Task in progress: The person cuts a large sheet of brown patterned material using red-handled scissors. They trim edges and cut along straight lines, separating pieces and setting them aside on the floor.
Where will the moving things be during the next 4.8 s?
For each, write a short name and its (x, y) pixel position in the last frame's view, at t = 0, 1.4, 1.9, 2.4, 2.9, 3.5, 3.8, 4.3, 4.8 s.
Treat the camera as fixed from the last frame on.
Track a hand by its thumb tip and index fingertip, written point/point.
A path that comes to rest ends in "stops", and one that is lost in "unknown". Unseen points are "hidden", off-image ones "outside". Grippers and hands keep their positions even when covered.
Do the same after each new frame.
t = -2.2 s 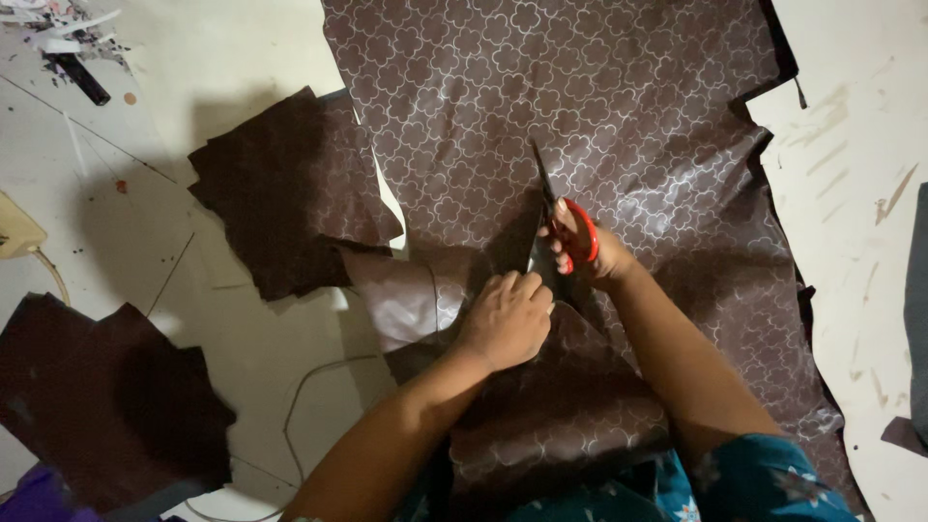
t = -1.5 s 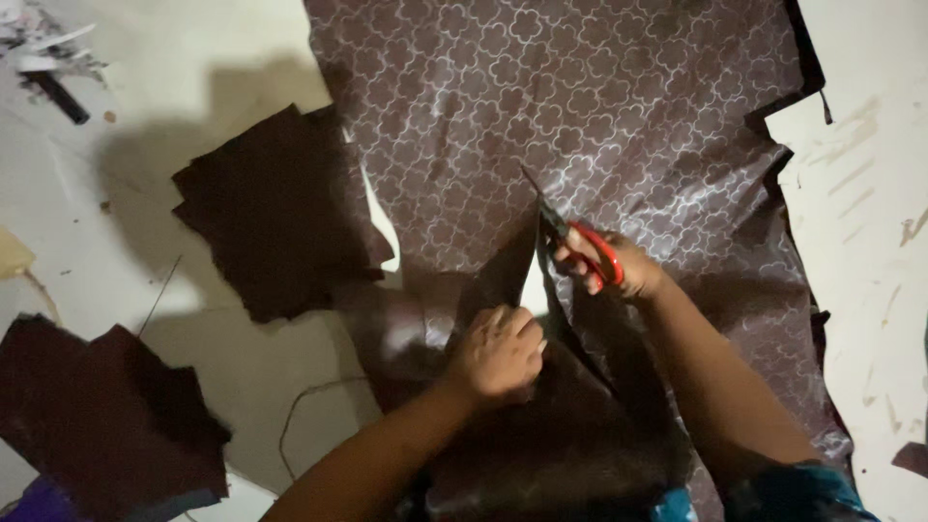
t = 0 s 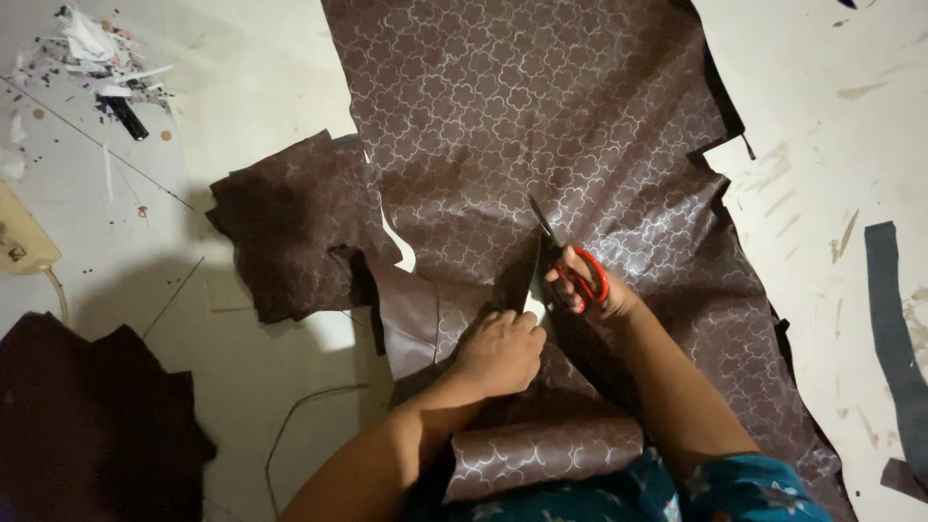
red-handled scissors: (567, 260) (552, 250) (562, 243) (541, 241) (547, 250) (548, 262) (546, 262) (548, 257) (546, 235)
long brown patterned strip: (471, 326) (486, 316) (496, 306) (487, 307) (471, 271) (471, 268) stops
left hand: (536, 358)/(530, 349) (570, 269)/(531, 242) (568, 259)/(529, 244) (494, 270)/(457, 215) (456, 183)/(424, 146) stops
right hand: (564, 243)/(546, 276) (546, 233)/(539, 259) (558, 235)/(559, 262) (534, 232)/(528, 257) (539, 247)/(532, 258) (544, 269)/(538, 264) (541, 271)/(536, 265) (550, 271)/(540, 264) (553, 231)/(544, 258)

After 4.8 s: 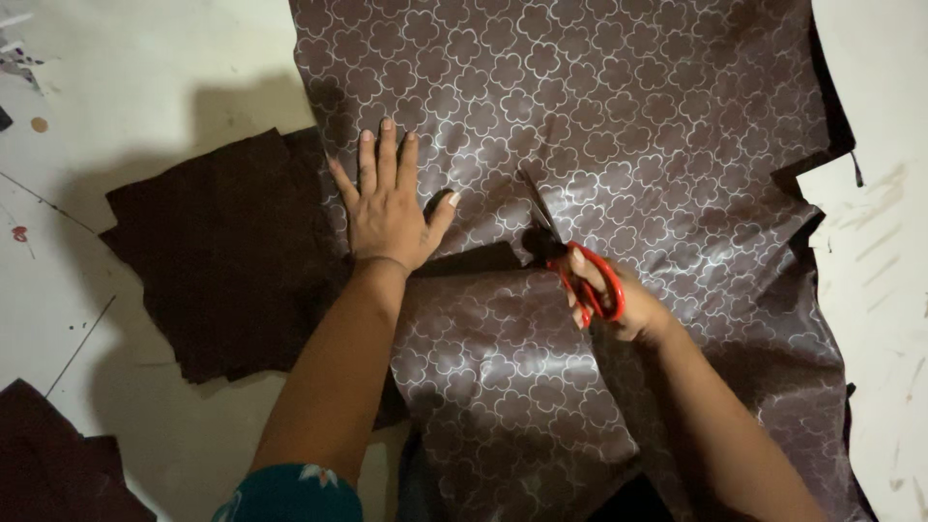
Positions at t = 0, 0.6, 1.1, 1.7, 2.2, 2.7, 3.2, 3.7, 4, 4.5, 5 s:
red-handled scissors: (568, 257) (579, 240) (559, 242) (554, 249) (550, 251) (538, 234) (544, 229) (548, 223) (549, 220) (560, 218) (544, 206)
right hand: (578, 256)/(562, 282) (585, 240)/(577, 268) (561, 244)/(547, 265) (546, 253)/(532, 263) (540, 260)/(534, 267) (527, 244)/(513, 253) (544, 233)/(520, 243) (550, 219)/(531, 243) (559, 212)/(538, 238) (573, 209)/(548, 246) (550, 201)/(529, 217)

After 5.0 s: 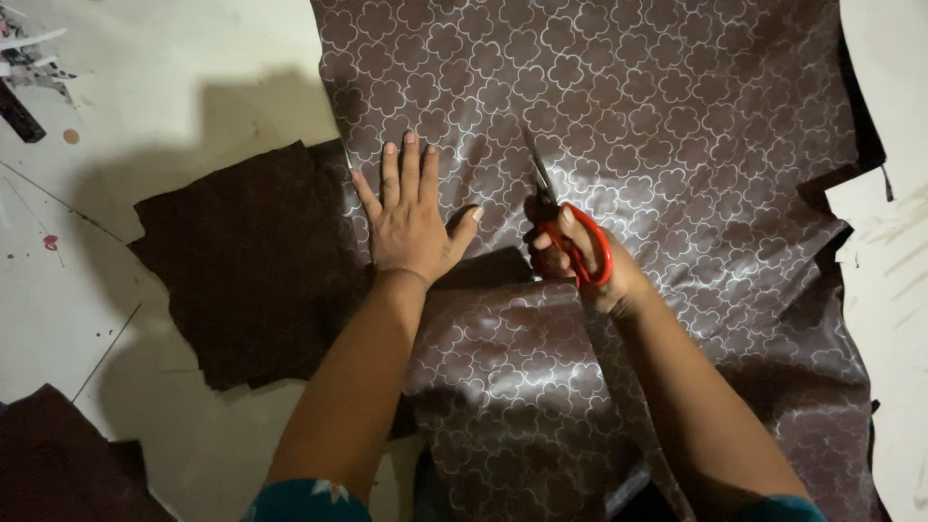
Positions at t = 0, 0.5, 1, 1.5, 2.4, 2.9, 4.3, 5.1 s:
red-handled scissors: (564, 218) (552, 220) (560, 210) (555, 191) (548, 173) (543, 152) (541, 125) (528, 104)
long brown patterned strip: (490, 300) (488, 300) (485, 295) (484, 284) (480, 282) (482, 280) (459, 219) (458, 222)
left hand: (477, 210)/(427, 148) (475, 212)/(429, 148) (475, 211)/(429, 149) (477, 213)/(428, 149) (478, 214)/(430, 149) (480, 214)/(432, 151) (443, 144)/(417, 69) (443, 143)/(414, 74)
right hand: (570, 213)/(547, 228) (552, 221)/(528, 245) (557, 211)/(541, 236) (550, 196)/(540, 218) (539, 178)/(534, 202) (535, 160)/(533, 184) (534, 128)/(530, 157) (519, 100)/(518, 144)

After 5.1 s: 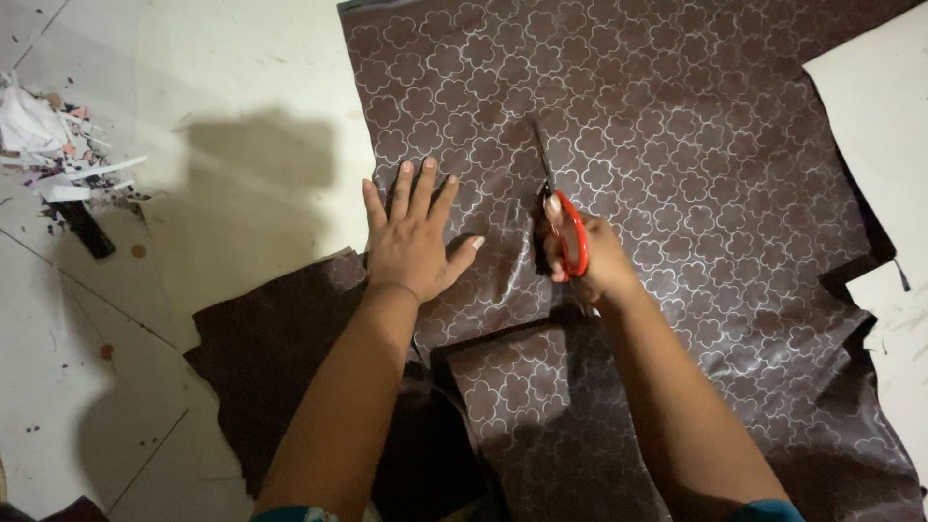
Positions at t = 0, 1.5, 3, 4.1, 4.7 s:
red-handled scissors: (558, 203) (552, 162) (556, 161) (566, 124) (554, 121)
right hand: (551, 202)/(547, 237) (560, 141)/(541, 177) (553, 154)/(539, 174) (576, 101)/(554, 151) (554, 104)/(545, 138)

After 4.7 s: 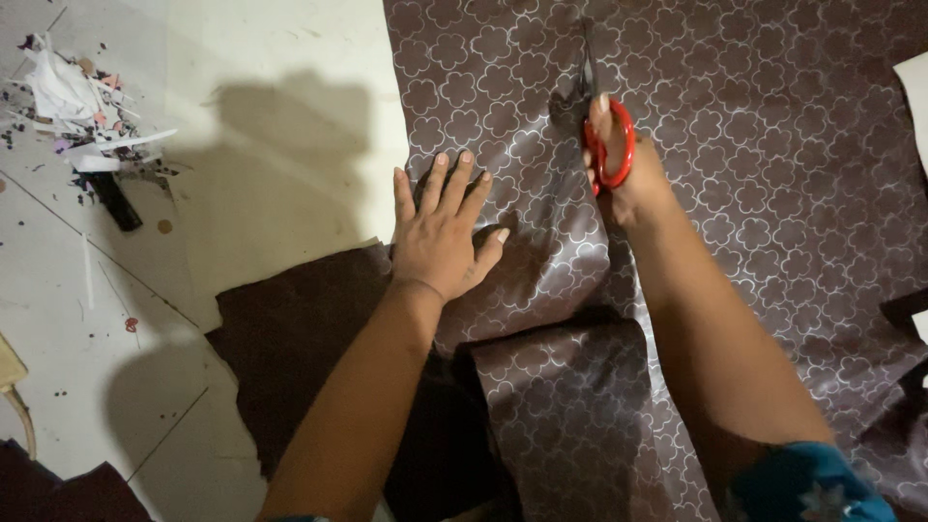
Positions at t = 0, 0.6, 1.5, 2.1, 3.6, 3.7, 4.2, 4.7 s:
red-handled scissors: (602, 115) (610, 100) (609, 80) (612, 55) (618, 63) (616, 58) (610, 61) (616, 45)
right hand: (604, 95)/(590, 132) (616, 78)/(597, 116) (603, 54)/(596, 86) (618, 10)/(601, 59) (610, 22)/(604, 64) (604, 14)/(601, 52) (603, 17)/(593, 56) outside/(590, 26)

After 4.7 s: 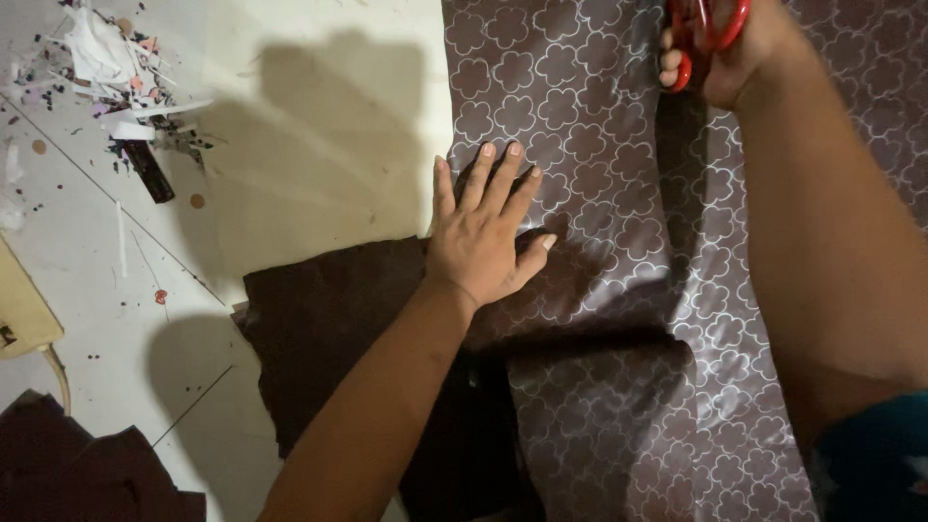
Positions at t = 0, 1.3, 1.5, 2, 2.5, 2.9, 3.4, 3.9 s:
red-handled scissors: (702, 26) outside outside outside outside outside outside outside
long brown patterned strip: (577, 304) (573, 313) outside outside outside outside outside outside
left hand: (549, 238)/(536, 169) (543, 254)/(481, 225) (563, 366)/(556, 339) outside outside outside outside outside
right hand: outside/(674, 1) outside/(704, 507) outside outside outside outside outside outside

